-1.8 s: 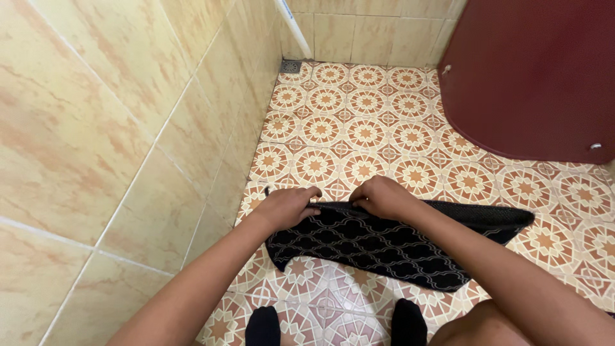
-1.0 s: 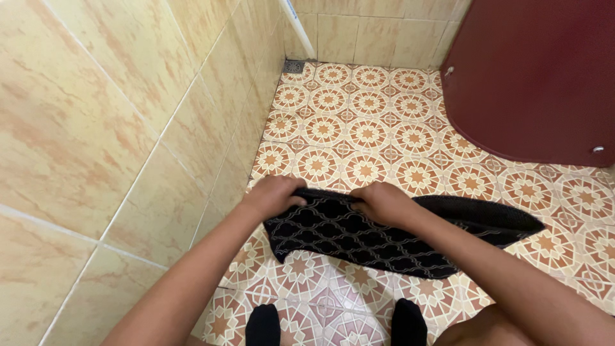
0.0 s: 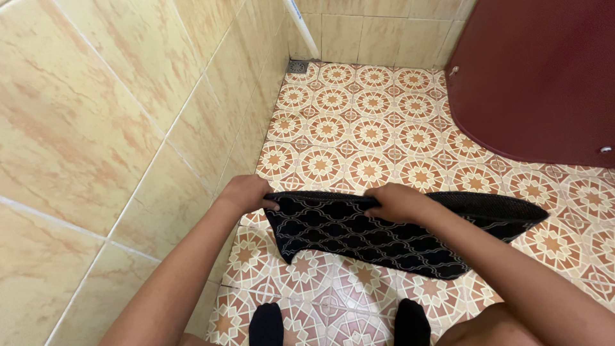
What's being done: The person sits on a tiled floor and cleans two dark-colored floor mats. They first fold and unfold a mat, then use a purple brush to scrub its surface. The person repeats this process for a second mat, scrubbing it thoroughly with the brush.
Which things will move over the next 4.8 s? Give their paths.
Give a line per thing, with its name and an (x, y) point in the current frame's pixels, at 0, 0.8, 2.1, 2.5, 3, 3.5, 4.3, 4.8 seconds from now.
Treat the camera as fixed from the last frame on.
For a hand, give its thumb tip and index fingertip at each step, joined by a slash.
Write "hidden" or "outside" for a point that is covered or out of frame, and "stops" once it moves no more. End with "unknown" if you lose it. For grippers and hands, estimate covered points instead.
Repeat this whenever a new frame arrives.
dark floor mat with white lattice pattern: (389, 237) (362, 237) (315, 224) (325, 174) (320, 194) (325, 196) (323, 201) (349, 190)
left hand: (276, 210)/(263, 203) (337, 204)/(332, 200) (326, 157)/(330, 146) (361, 184)/(343, 163) (299, 174)/(307, 164) (275, 176)/(286, 166) (281, 181)/(283, 172) (335, 172)/(323, 165)
right hand: (368, 215)/(368, 201) (379, 217)/(378, 207) (322, 206)/(320, 204) (350, 178)/(345, 179) (344, 183)/(351, 177) (360, 211)/(359, 178) (377, 202)/(380, 192) (391, 185)/(398, 152)

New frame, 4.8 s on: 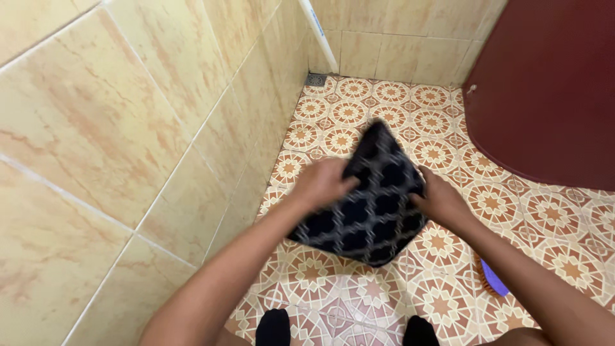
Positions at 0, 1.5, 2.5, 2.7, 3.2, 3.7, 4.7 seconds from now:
dark floor mat with white lattice pattern: (368, 202) (279, 149) (310, 156) (338, 176) (246, 163) (299, 175) (327, 190)
left hand: (355, 183)/(343, 176) (263, 151)/(265, 151) (297, 157)/(298, 155) (313, 157)/(308, 153) (221, 152)/(225, 150) (254, 150)/(247, 150) (288, 141)/(270, 115)
right hand: (410, 199)/(417, 166) (345, 221)/(344, 209) (347, 223)/(346, 211) (350, 225)/(350, 216) (355, 226)/(354, 212) (355, 227)/(353, 213) (347, 188)/(350, 183)

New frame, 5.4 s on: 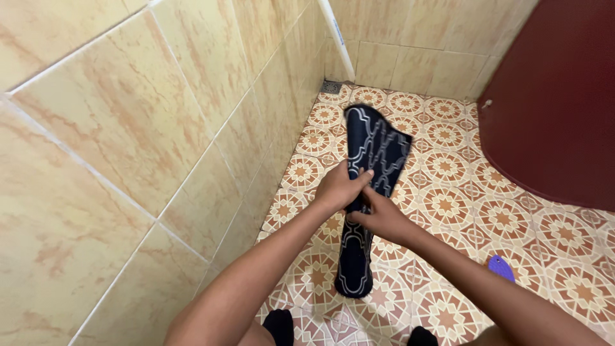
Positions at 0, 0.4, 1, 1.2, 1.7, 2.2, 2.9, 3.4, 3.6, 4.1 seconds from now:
dark floor mat with white lattice pattern: (366, 187) (329, 164) (349, 171) (364, 170) (282, 160) (319, 174) (332, 203) (338, 212) (347, 220) (410, 263)
left hand: (371, 173)/(357, 173) (303, 139)/(290, 140) (337, 157)/(329, 153) (334, 146)/(323, 144) (272, 146)/(269, 148) (290, 143)/(279, 147) (322, 185)/(309, 179) (335, 196)/(322, 187) (337, 205)/(325, 192) (341, 219)/(374, 188)
right hand: (351, 218)/(353, 185) (353, 224)/(344, 195) (373, 234)/(368, 222) (375, 241)/(371, 230) (379, 240)/(376, 225) (379, 238)/(376, 221) (373, 190)/(396, 153) (370, 199)/(378, 189) (371, 203)/(372, 202) (392, 234)/(382, 229)

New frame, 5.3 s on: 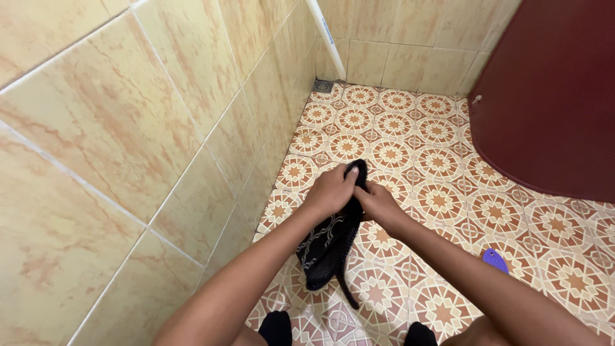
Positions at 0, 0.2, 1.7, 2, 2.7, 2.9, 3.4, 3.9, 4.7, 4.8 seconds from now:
dark floor mat with white lattice pattern: (333, 234) (339, 228) (356, 175) (268, 144) (345, 177) (272, 149) (332, 176) (242, 157) (339, 199) (347, 190)
left hand: (356, 168)/(347, 176) (366, 166)/(364, 191) (328, 161)/(324, 149) (239, 138)/(237, 135) (303, 150)/(294, 145) (231, 136)/(229, 133) (317, 161)/(313, 155) (219, 147)/(219, 147) (306, 143)/(290, 116) (328, 159)/(315, 156)
right hand: (355, 185)/(351, 194) (363, 182)/(361, 192) (360, 232)/(359, 232) (364, 235)/(362, 224) (372, 235)/(371, 222) (374, 235)/(374, 221) (373, 235)/(372, 222) (373, 237)/(372, 224) (361, 195)/(363, 193) (366, 187)/(369, 190)

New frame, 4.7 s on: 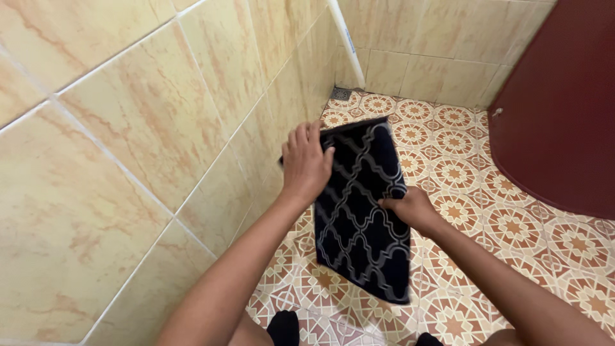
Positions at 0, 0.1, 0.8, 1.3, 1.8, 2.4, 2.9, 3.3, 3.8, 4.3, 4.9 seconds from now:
dark floor mat with white lattice pattern: (360, 207) (367, 198) (400, 179) (264, 162) (350, 182) (342, 202) (275, 166) (342, 196) (289, 161) (299, 179) (343, 201)
left hand: (332, 149)/(318, 123) (352, 166)/(337, 163) (376, 168)/(370, 162) (248, 146)/(244, 146) (328, 157)/(318, 154) (333, 180)/(326, 175) (257, 153)/(258, 153) (328, 168)/(322, 165) (279, 150)/(281, 152) (264, 147)/(262, 149) (334, 172)/(325, 170)
right hand: (381, 203)/(382, 201) (386, 196)/(389, 199) (374, 216)/(361, 187) (382, 245)/(376, 235) (379, 247)/(373, 233) (391, 247)/(386, 231) (386, 236)/(380, 216) (360, 196)/(375, 152) (372, 203)/(382, 167) (378, 224)/(375, 217) (414, 211)/(417, 196)

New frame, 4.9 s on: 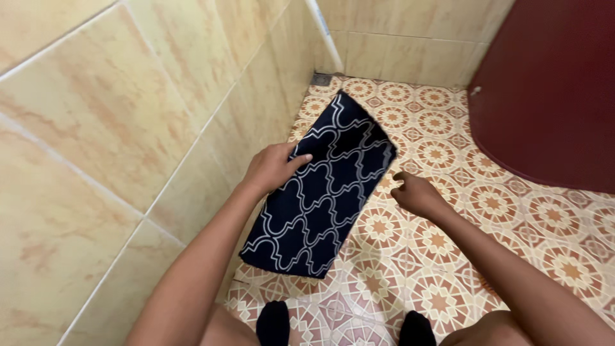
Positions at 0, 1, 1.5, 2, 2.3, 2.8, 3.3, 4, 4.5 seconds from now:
dark floor mat with white lattice pattern: (320, 187) (378, 200) (371, 211) (379, 217) (359, 218) (365, 244) (372, 248) (379, 249) (383, 250)
left hand: (309, 158)/(301, 156) (338, 150)/(344, 165) (333, 164)/(337, 173) (337, 177)/(325, 183) (329, 169)/(312, 176) (353, 259)/(338, 248) (397, 292)/(387, 291) (410, 286)/(400, 280) (411, 285)/(403, 285)
right hand: (392, 193)/(394, 177) (429, 204)/(432, 190) (429, 205)/(422, 200) (454, 181)/(424, 188) (428, 198)/(408, 205) (442, 226)/(442, 235) (475, 230)/(480, 245) (502, 270)/(502, 264) (480, 282)/(513, 269)

